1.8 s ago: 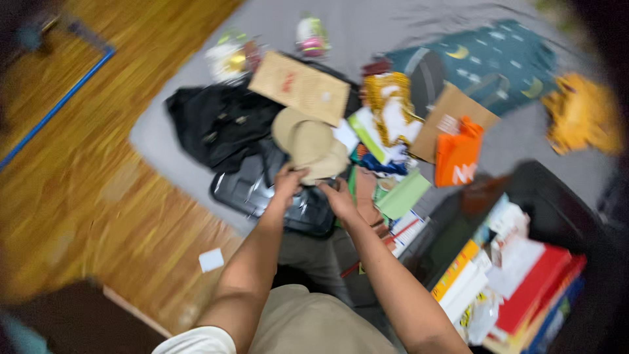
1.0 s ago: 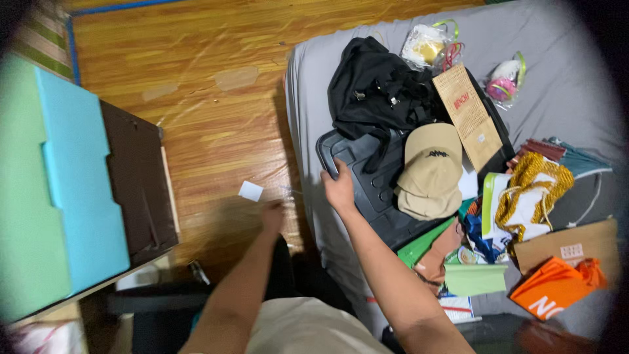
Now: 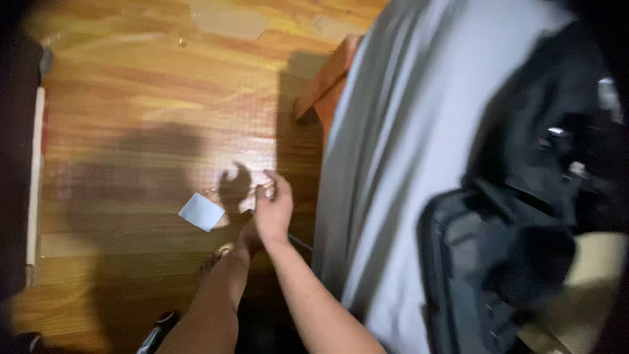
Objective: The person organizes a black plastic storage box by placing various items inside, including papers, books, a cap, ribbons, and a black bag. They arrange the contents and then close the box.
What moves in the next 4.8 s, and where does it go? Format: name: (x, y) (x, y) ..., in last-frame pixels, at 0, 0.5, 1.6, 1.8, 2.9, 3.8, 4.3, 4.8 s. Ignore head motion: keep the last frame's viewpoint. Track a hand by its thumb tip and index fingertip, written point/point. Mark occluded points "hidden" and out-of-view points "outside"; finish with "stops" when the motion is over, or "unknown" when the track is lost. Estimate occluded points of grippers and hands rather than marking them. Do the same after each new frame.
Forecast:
long white plastic strip: (298, 242) (240, 194) (248, 189) (238, 161) hidden outside outside outside
folded white paper receipt: (201, 211) (201, 211) (242, 219) (236, 193) hidden hidden outside outside
left hand: (268, 230)/(269, 215) (242, 210)/(232, 200) (231, 219)/(226, 213) (239, 199)/(236, 193) unknown
right hand: (258, 188)/(264, 173) (278, 192)/(281, 178) (282, 201)/(287, 190) (278, 201)/(284, 189) outside outside outside outside

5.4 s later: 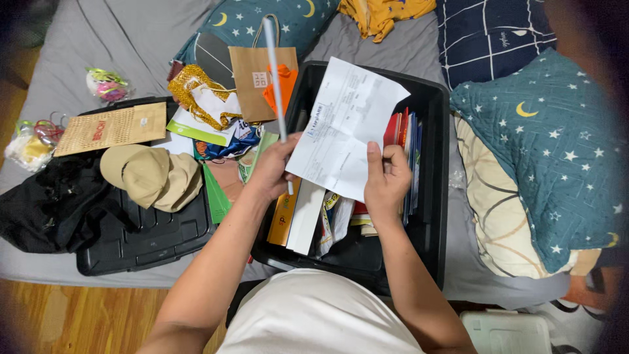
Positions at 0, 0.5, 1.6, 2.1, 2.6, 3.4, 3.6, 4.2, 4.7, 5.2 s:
long white plastic strip: (278, 101) (364, 127) (373, 211) (351, 128) hidden hidden hidden (289, 192) hidden hidden
folded white paper receipt: (345, 128) (371, 154) (385, 214) (359, 210) (362, 202) (377, 195) (366, 194) (320, 192) stops
green paper booklets: (216, 197) (216, 197) (216, 197) (216, 197) (216, 197) (216, 197) (216, 197) (254, 168) (258, 157) (263, 144)
pale green folded paper: (258, 157) (258, 157) (258, 157) (258, 157) (258, 157) (258, 157) (258, 157) (258, 157) (295, 123) (268, 94)
left hand: (303, 137)/(314, 137) (356, 187)/(341, 160) (374, 225)/(377, 222) (347, 173)/(348, 167) (327, 182)/(324, 164) (327, 170)/(328, 160) (278, 182)/(262, 173) (262, 176)/(257, 171) (257, 165)/(261, 148) (245, 134)/(260, 140)
right hand: (372, 147)/(373, 163) (366, 161)/(376, 151) (390, 201)/(394, 188) (364, 195)/(369, 185) (358, 197)/(391, 175) (373, 203)/(393, 191) (390, 191)/(400, 192) (345, 205)/(360, 193) (283, 153)/(306, 153) (281, 154)/(290, 146)

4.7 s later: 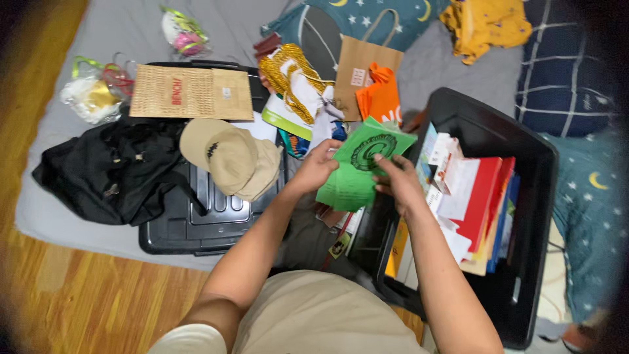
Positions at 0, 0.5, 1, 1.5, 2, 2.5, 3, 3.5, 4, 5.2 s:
green paper booklets: (364, 165) (366, 145) (401, 164) (369, 155) (353, 137) (347, 140) (334, 154) (326, 218) (326, 195) (323, 227)
white and lime envelope: (287, 117) (287, 117) (271, 72) (362, 121) (374, 145) (371, 148) (355, 151) (336, 161) hidden hidden
purple illustrated booklet: hidden hidden hidden hidden hidden hidden (246, 142) (272, 136) (365, 170) (367, 142)
Living With Courage spiral book: hidden hidden hidden hidden hidden hidden hidden hidden (250, 139) (328, 164)
pink lettered sash: hidden hidden hidden hidden hidden hidden (243, 153) (239, 226) (239, 226) (286, 188)
gold-trimmed white sash: (293, 82) (293, 82) (293, 82) (293, 82) (293, 82) (280, 50) (287, 92) stops
pale green folded paper: (389, 128) (367, 98) stops
blue and white ribbon: (319, 133) (319, 133) (319, 133) (319, 133) (319, 133) (308, 101) (323, 148) stops
left hand: (336, 165)/(341, 148) (321, 128)/(333, 135) (273, 83)/(267, 73) (355, 115)/(354, 84) (269, 114)/(263, 115) (283, 90)/(278, 92) (233, 125)/(233, 115) (242, 115)/(236, 100) (263, 129)/(256, 121) (331, 113)/(318, 96)
right hand: (382, 161)/(393, 160) (379, 162)/(381, 152) (422, 183)/(407, 174) (388, 156)/(374, 155) (373, 160)/(372, 158) (370, 164)/(368, 161) (355, 160)/(355, 153) (340, 164)/(330, 161) (369, 179)/(357, 173) (338, 164)/(330, 157)

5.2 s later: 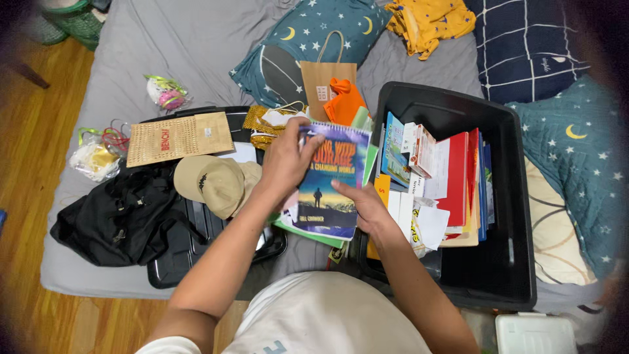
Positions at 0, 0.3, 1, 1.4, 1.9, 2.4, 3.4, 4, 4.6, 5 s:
long white plastic strip: hidden hidden hidden hidden hidden hidden hidden (336, 139) (332, 104) (393, 95)
green paper booklets: (319, 236) (370, 196) (395, 266) (423, 247) (414, 192) (399, 116) hidden (359, 155) (337, 173) (340, 192)
purple illustrated booklet: (362, 157) (378, 180) (408, 155) (448, 167) hidden hidden hidden hidden hidden hidden
Living With Courage spiral book: (327, 182) (393, 186) (394, 208) (436, 214) (404, 153) (380, 131) (367, 173) (373, 179) (359, 175) (359, 181)
pink lettered sash: (289, 208) (262, 163) (260, 212) stops
small white printed boxes: (420, 149) (420, 149) (420, 149) (420, 149) (420, 149) (420, 149) (396, 156) (408, 164) (404, 169) (404, 169)
left hand: (319, 136)/(306, 124) (276, 136)/(278, 126) (391, 202)/(388, 169) (415, 214)/(412, 179) (382, 162)/(376, 133) (368, 149)/(363, 116) (358, 185)/(346, 168) (368, 186)/(347, 175) (341, 122)/(312, 101) (387, 107)/(385, 100)
right hand: (338, 181)/(331, 176) (396, 190)/(380, 187) (414, 190)/(399, 185) (460, 190)/(461, 181) (422, 228)/(452, 227) (421, 214)/(451, 202) (378, 172)/(382, 153) (389, 183)/(394, 163) (338, 190)/(350, 167) (340, 182)/(348, 164)

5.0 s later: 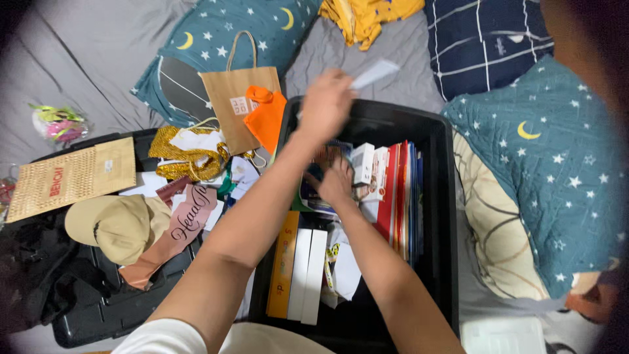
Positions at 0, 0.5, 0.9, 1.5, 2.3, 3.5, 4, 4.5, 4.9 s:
long white plastic strip: (359, 81) (326, 146) (342, 132) hidden hidden hidden hidden hidden hidden
green paper booklets: (298, 197) (307, 157) stops
Living With Courage spiral book: (324, 177) (354, 175) (318, 153) (347, 157) (267, 152) stops
Bench brown paper bag: (73, 179) (73, 179) (73, 179) (73, 179) (73, 179) (57, 109) (268, 199) (258, 216) (231, 285)
Uniqlo brown paper bag: (240, 105) (240, 105) (240, 105) (240, 105) (240, 105) hidden (229, 86) (183, 88) (293, 205)
left hand: (351, 96)/(349, 88) (349, 143)/(347, 136) (358, 142)/(366, 135) (285, 182)/(287, 174) (83, 137)/(86, 134) (123, 106)/(136, 83) (224, 114)/(224, 100) (140, 82)/(138, 60) (233, 208)/(236, 190)
right hand: (305, 178)/(314, 157) (305, 179)/(308, 162) (313, 192)/(316, 170) (327, 191)/(331, 171) (198, 198)/(198, 178) (246, 151)/(263, 134) (333, 215)/(329, 198) (310, 216)/(305, 205) (324, 215)/(315, 209)

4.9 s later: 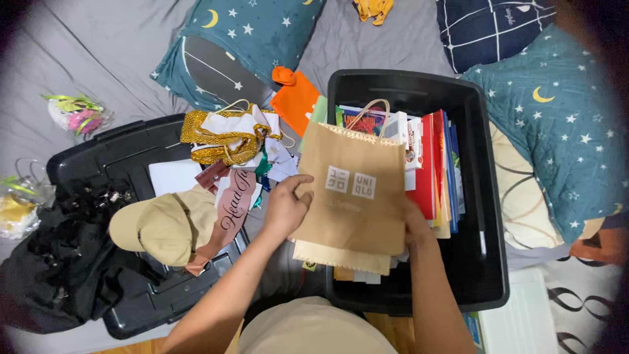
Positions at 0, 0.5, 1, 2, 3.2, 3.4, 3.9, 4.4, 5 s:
Bench brown paper bag: (342, 257) (422, 198) (377, 219) (433, 158) hidden hidden (387, 81) (377, 92) (377, 94)
Uniqlo brown paper bag: (351, 189) (443, 249) (414, 249) (354, 208) (309, 141) (305, 135) (291, 139) (302, 154) (301, 157)
orange tote bag: (295, 99) (295, 99) (280, 87) (396, 226) (424, 166) (407, 154) (384, 157) (382, 177) (386, 175)
stack of red and blue folders: (435, 169) (435, 169) (435, 169) (435, 169) (435, 169) (435, 169) (432, 158) (424, 152) (423, 152)
left hand: (311, 195)/(309, 179) (302, 128)/(300, 118) (274, 94)/(269, 80) (371, 218)/(328, 168) (377, 154)/(369, 122) (370, 147)/(355, 117) (347, 162)/(336, 130) (352, 179)/(342, 155) (355, 180)/(344, 154)
right hand: (391, 190)/(376, 188) (456, 257)/(449, 248) (438, 234)/(428, 226) (415, 231)/(410, 207) (427, 186)/(449, 172) (434, 192)/(459, 182) (408, 191)/(452, 186) (412, 184)/(445, 178) (404, 186)/(441, 184)

